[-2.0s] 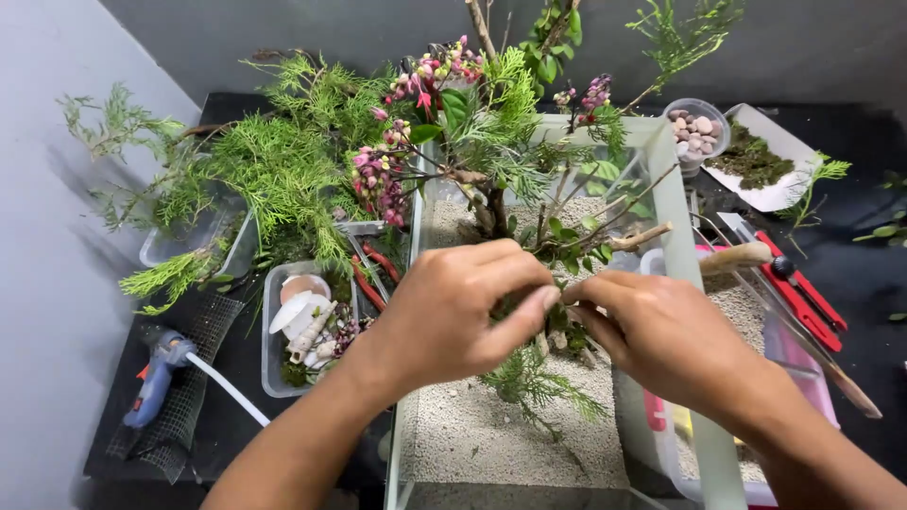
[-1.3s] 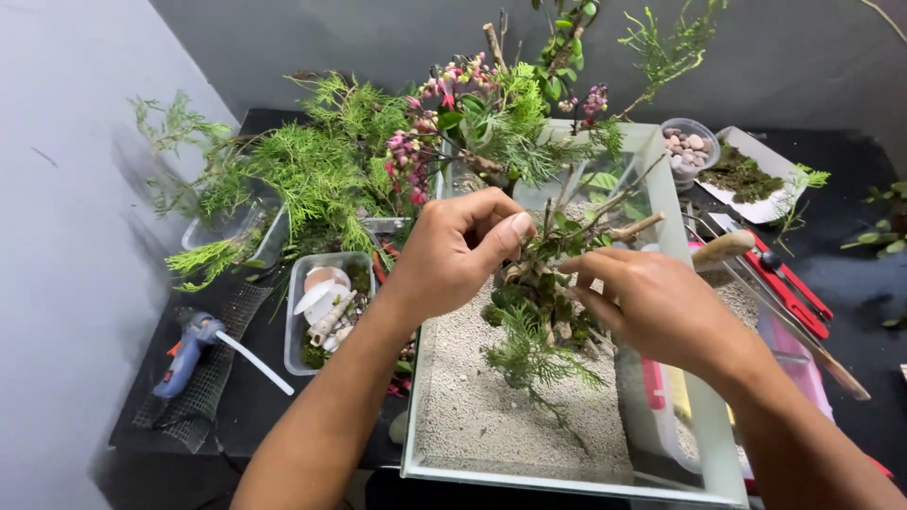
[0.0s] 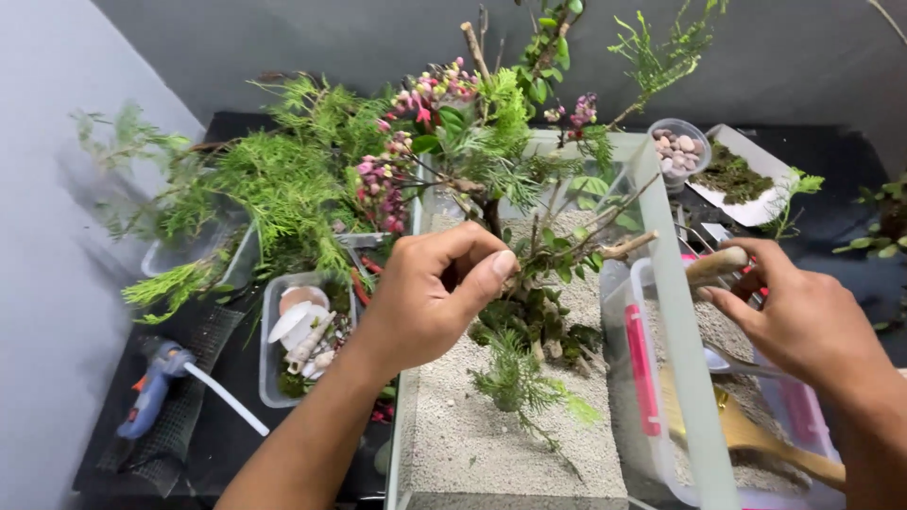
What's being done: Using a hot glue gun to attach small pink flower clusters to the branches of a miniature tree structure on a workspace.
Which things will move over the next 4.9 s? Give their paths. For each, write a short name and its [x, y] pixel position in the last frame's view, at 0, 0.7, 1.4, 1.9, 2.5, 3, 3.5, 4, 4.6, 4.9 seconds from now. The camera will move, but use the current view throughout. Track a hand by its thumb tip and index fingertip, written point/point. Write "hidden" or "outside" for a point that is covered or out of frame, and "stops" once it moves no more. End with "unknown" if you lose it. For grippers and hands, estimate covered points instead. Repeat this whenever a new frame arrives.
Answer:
small pink flower cluster: [340, 337] [340, 337] [340, 337] [340, 337] hidden hidden hidden hidden [362, 319] [453, 347]
tool with a wooden handle: [717, 264] [716, 293] [720, 353] [741, 285] [725, 265] stops
left hand: [510, 263]/[506, 282] [554, 353]/[531, 328] [539, 392]/[545, 338] [540, 423]/[552, 359] [481, 334]/[502, 328] [321, 274]/[327, 272] [327, 352]/[333, 334] [317, 350]/[326, 332] [357, 330]/[369, 316] [442, 352]/[454, 341]
right hand: [711, 298]/[727, 252] [716, 314]/[700, 287] [716, 375]/[706, 327] [766, 277]/[763, 265] [732, 248]/[756, 196] [620, 319]/[619, 271] [547, 331]/[537, 296] [553, 333]/[545, 306] [554, 327]/[544, 294] [548, 329]/[535, 295]

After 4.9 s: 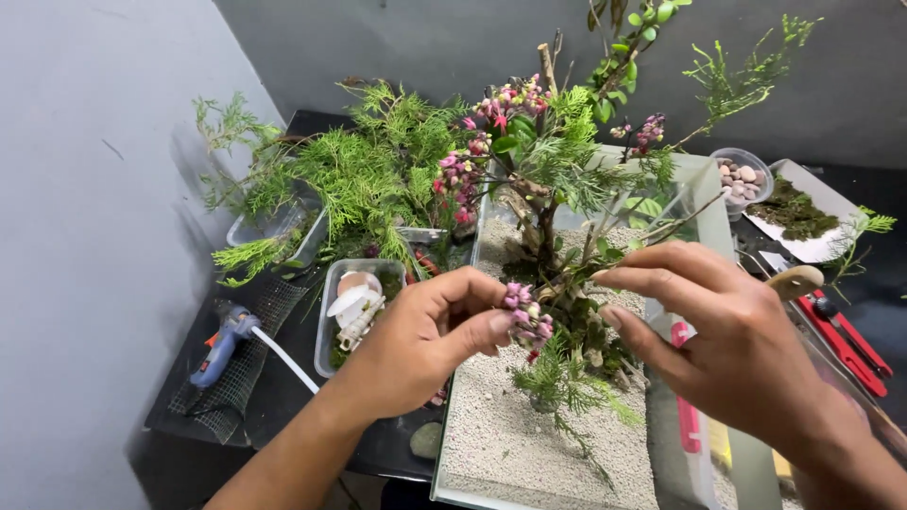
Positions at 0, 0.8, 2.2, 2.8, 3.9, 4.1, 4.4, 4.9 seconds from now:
blue hot glue gun: [225, 339] [225, 339] [225, 339] [225, 339] [232, 330] [223, 326] [125, 339] [39, 364]
small pink flower cluster: [526, 315] [599, 332] [593, 332] [761, 251] [641, 268] [643, 268] [645, 266] [650, 262]
left hand: [510, 323]/[518, 317] [576, 333]/[567, 268] [572, 346]/[579, 265] [366, 337]/[363, 305] [241, 350]/[208, 332] [227, 356]/[203, 330] [152, 361]/[126, 353] [98, 387]/[125, 343]
right hand: [609, 315]/[600, 282] [587, 347]/[579, 313] [603, 334]/[601, 319] [755, 262]/[761, 240] [653, 281]/[647, 269] [652, 283]/[649, 268] [656, 278]/[652, 263] [656, 277]/[657, 261]

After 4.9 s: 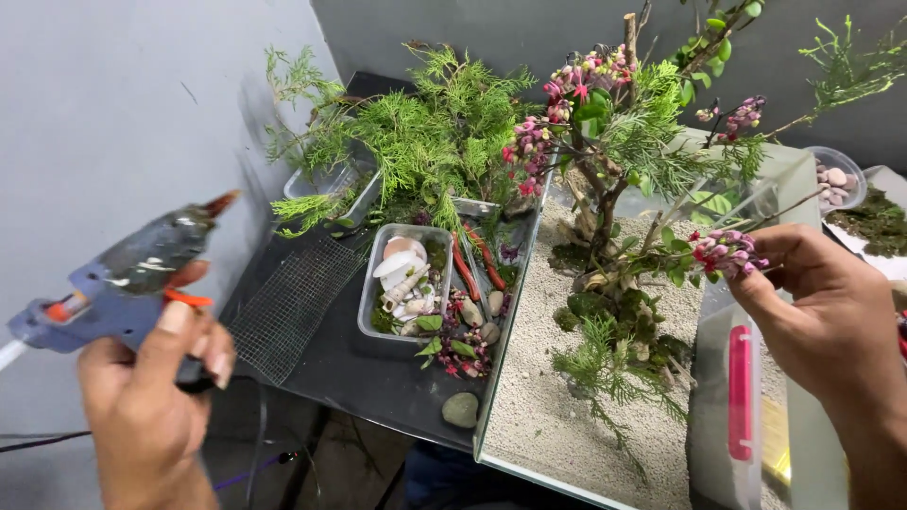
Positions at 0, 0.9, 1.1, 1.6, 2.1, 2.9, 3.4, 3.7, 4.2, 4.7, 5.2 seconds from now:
blue hot glue gun: [128, 280] [601, 269] [608, 270] [617, 282] [645, 303] [614, 286] [610, 263] [617, 263] [610, 259] [618, 263] [619, 260]
small pink flower cluster: [726, 254] [733, 264] [732, 267] [725, 278] [712, 270] [706, 275] [721, 282] stops
left hand: [179, 308]/[201, 272] [573, 317]/[563, 305] [575, 317]/[574, 304] [589, 330]/[591, 294] [600, 341]/[596, 301] [579, 333]/[578, 318] [575, 311]/[552, 321] [580, 308]/[595, 275] [577, 307]/[572, 313] [580, 308]/[592, 274] [580, 306]/[593, 270]
right hand: [730, 270]/[733, 254] [742, 280]/[727, 264] [737, 286]/[724, 263] [735, 294]/[736, 276] [720, 287]/[732, 286] [722, 287]/[709, 276] [735, 291]/[715, 281] stops

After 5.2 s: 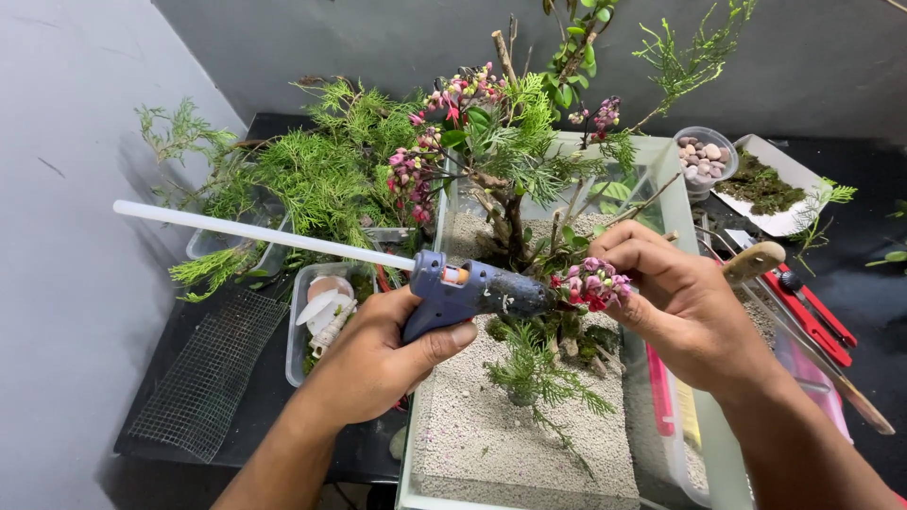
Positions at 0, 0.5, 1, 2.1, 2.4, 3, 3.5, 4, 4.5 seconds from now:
blue hot glue gun: [471, 290] [470, 293] [473, 302] [460, 315] [450, 310] [447, 307] [444, 305] [440, 303] [448, 306]
left hand: [468, 331]/[484, 290] [467, 332]/[479, 294] [476, 341]/[484, 298] [463, 354]/[467, 337] [459, 348]/[453, 357] [457, 346]/[459, 348] [452, 343]/[448, 356] [451, 339]/[446, 356] [456, 346]/[452, 358]
right hand: [608, 291]/[590, 283] [607, 294]/[594, 290] [595, 286]/[603, 289] [599, 292]/[600, 286] [602, 294]/[606, 297] [604, 297]/[607, 296] [600, 299]/[593, 289] [601, 298]/[594, 283] [606, 296]/[598, 281]

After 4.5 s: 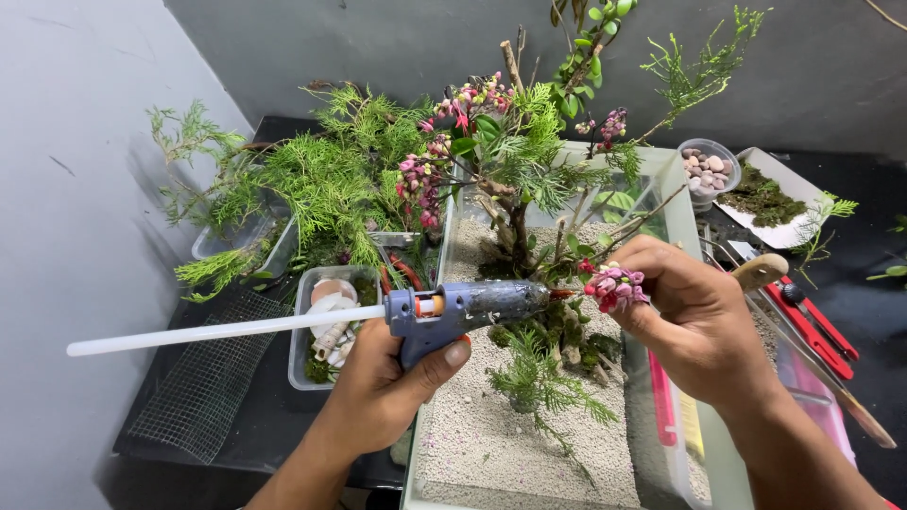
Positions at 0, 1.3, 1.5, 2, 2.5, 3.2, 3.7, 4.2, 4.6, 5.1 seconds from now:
blue hot glue gun: [456, 310] [463, 318] [464, 319] [467, 319] [471, 318] [470, 314] [472, 316] [480, 326] stops
small pink flower cluster: [615, 288] [618, 278] [616, 284] [611, 296] [600, 303] [616, 294] [628, 276] [612, 280] stops
left hand: [465, 350]/[459, 362] [467, 358]/[463, 367] [469, 357]/[464, 369] [469, 362]/[476, 342] [472, 362]/[480, 333] [471, 357]/[479, 340] [474, 359]/[482, 337] [476, 367]/[483, 333] stops
right hand: [613, 303]/[606, 288] [618, 292]/[610, 286] [614, 302]/[608, 291] [602, 310]/[606, 301] [595, 310]/[606, 301] [615, 309]/[614, 294] [624, 292]/[619, 280] [613, 298]/[601, 288] stops

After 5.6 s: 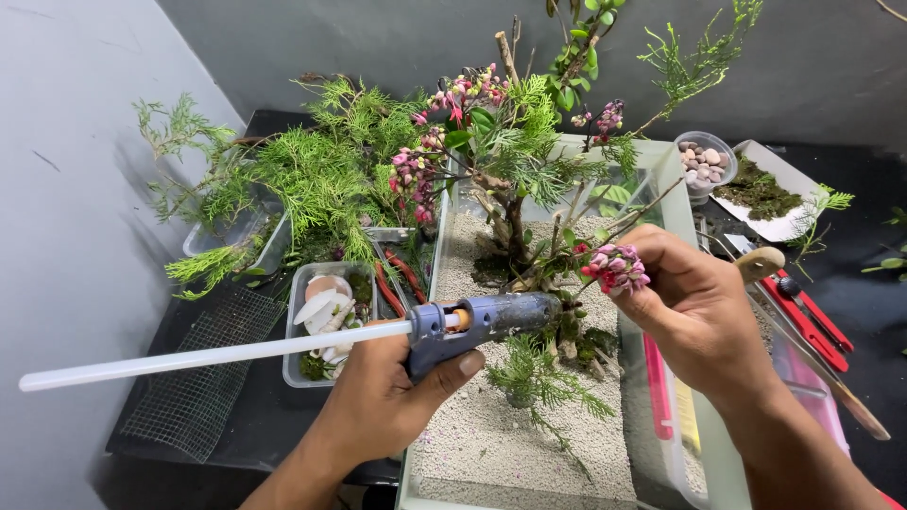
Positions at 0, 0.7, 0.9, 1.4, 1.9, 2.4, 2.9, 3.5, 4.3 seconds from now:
blue hot glue gun: [476, 322] [474, 317] [474, 318] [466, 312] [461, 308] stops
small pink flower cluster: [615, 268] [605, 280] [604, 279] [612, 277] [718, 212] [755, 148] [717, 150] [703, 150] [703, 155]
left hand: [470, 366]/[473, 328] [471, 361]/[477, 321] [474, 360]/[477, 327] [466, 357]/[470, 332] [462, 355]/[472, 328] [461, 351]/[468, 347] [462, 350]/[466, 350] [459, 351]/[467, 331] [462, 350]/[465, 347]
right hand: [614, 283]/[603, 276] [616, 300]/[603, 289] [619, 302]/[611, 291] [613, 292]/[603, 283] [709, 238]/[706, 213] [757, 171]/[751, 172] [719, 172]/[713, 166] [712, 170]/[699, 170] [710, 175]/[716, 177]

